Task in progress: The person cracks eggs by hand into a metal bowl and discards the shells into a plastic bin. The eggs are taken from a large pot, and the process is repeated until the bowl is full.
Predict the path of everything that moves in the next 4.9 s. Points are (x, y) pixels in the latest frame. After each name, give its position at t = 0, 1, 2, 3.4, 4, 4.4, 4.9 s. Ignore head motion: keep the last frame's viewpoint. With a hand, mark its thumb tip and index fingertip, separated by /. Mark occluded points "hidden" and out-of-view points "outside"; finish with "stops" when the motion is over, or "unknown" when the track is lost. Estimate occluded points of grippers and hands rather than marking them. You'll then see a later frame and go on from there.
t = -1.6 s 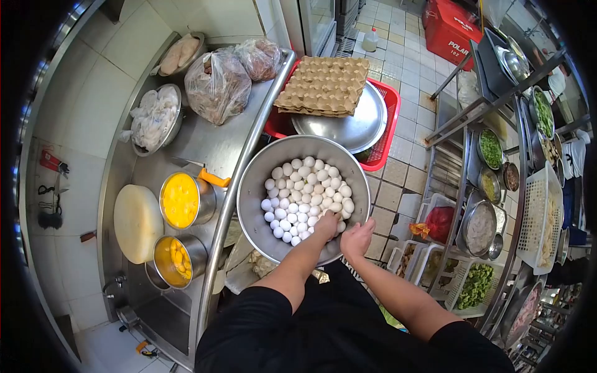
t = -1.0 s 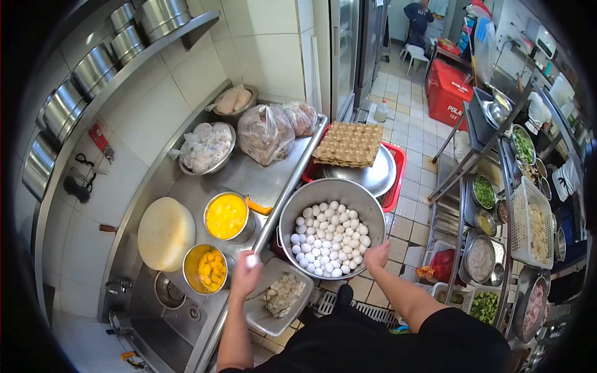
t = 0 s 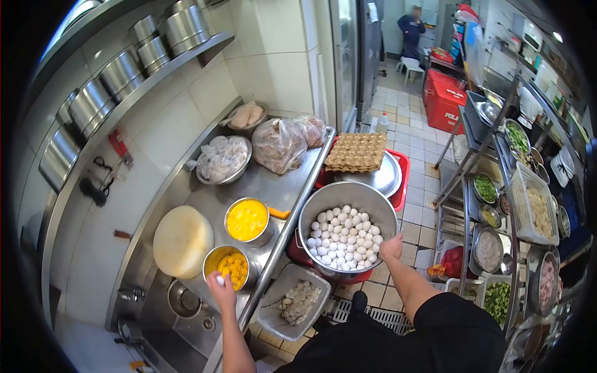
white egg: (220, 279) (216, 292) (213, 257) hidden hidden hidden hidden
white egg: hidden hidden hidden hidden (222, 271) (204, 291) (215, 278)
left hand: (226, 277)/(222, 276) (228, 287)/(225, 286) (216, 265)/(215, 253) (379, 242)/(379, 235) (234, 271)/(229, 262) (218, 291)/(215, 286) (220, 277)/(216, 272)

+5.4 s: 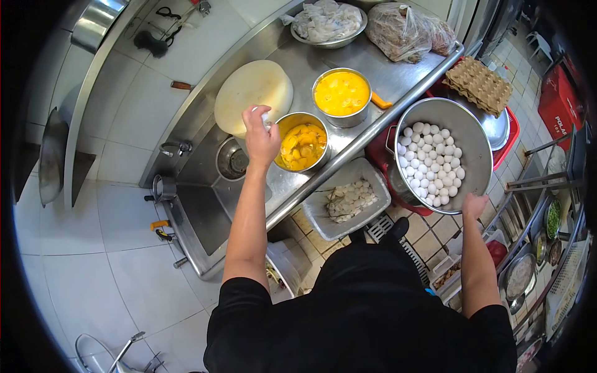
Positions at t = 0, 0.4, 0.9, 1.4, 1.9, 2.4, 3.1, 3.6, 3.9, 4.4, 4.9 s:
white egg: (264, 117) (346, 167) hidden hidden hidden hidden hidden hidden hidden hidden hidden
white egg: hidden hidden hidden (431, 189) (287, 139) (267, 152) (292, 137) hidden hidden hidden hidden
broken white egg: hidden hidden hidden hidden hidden hidden hidden hidden hidden (441, 168) (372, 177)
left hand: (272, 123)/(268, 107) (355, 174)/(355, 162) (434, 187)/(423, 180) (441, 188)/(437, 191) (296, 137)/(293, 128) (275, 148)/(271, 144) (301, 137)/(295, 126) (422, 170)/(423, 159) (420, 186)/(419, 182) (443, 164)/(446, 167) (370, 179)/(380, 172)

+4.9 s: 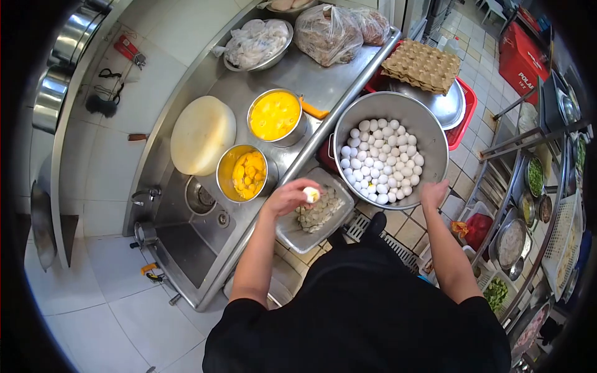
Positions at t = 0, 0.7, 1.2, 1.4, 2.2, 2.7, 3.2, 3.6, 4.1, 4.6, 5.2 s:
white egg: hidden hidden hidden (394, 176) (235, 195) (228, 187) (239, 173) (236, 168) (278, 192) hidden hidden
left hand: (307, 197)/(318, 187) (394, 202)/(387, 194) (394, 201)/(390, 202) (400, 182)/(402, 179) (244, 198)/(241, 191) (233, 186)/(229, 180) (241, 176)/(240, 169) (241, 175)/(238, 159) (287, 191)/(281, 183) (401, 178)/(403, 170) (414, 176)/(413, 169)

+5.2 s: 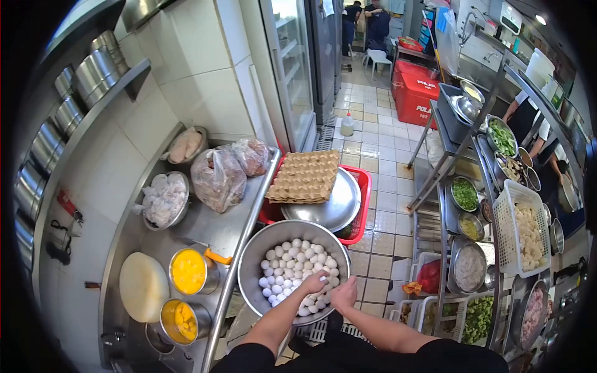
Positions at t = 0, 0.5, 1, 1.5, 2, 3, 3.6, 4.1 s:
white egg: (324, 278) (181, 333) (183, 344) (173, 327) (213, 325) hidden hidden hidden
white egg: hidden hidden hidden hidden hidden hidden (178, 326) (173, 342)
left hand: (329, 281)/(328, 275) (188, 331)/(184, 325) (190, 344)/(187, 341) (176, 328)/(172, 322) (218, 323)/(211, 319) (334, 298)/(334, 290) (195, 328)/(189, 319) (185, 343)/(181, 338)

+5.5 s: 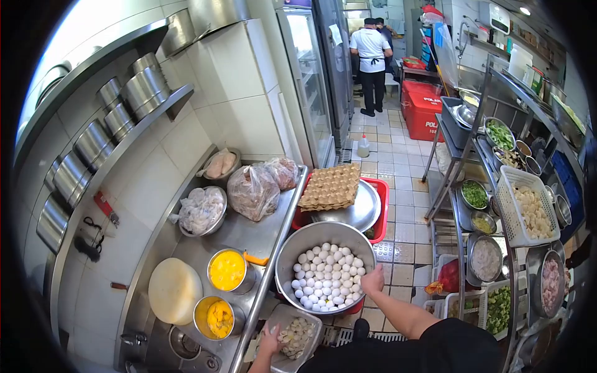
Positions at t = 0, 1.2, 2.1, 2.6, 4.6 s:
white egg: hidden (346, 306) (204, 336) (211, 330) hidden
left hand: (281, 335)/(280, 327) (355, 304)/(352, 309) (214, 334)/(210, 328) (214, 329)/(209, 325) (314, 277)/(314, 269)
right hand: (370, 275)/(378, 267) (370, 278)/(376, 272) (364, 283)/(377, 276) (367, 281)/(380, 275) (366, 288)/(375, 280)

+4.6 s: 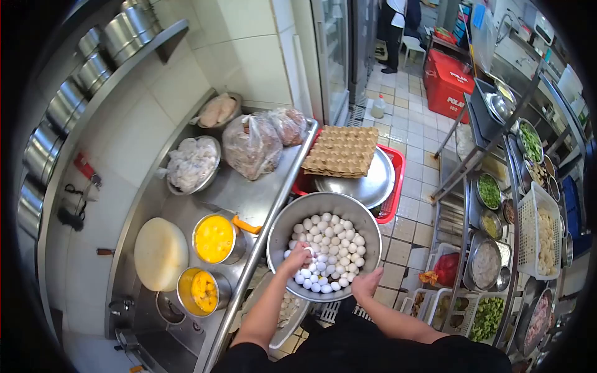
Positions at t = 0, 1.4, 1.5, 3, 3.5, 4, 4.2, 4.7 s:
white egg: (308, 252) (187, 312) (191, 305) hidden hidden hidden hidden hidden
white egg: hidden hidden hidden hidden hidden (219, 291) (179, 308) (190, 316)
left hand: (311, 255)/(311, 245) (198, 310)/(194, 307) (194, 303)/(189, 299) (304, 249)/(301, 239) (305, 234)/(302, 229) (226, 293)/(222, 285) (194, 309)/(189, 302) (201, 315)/(197, 313)

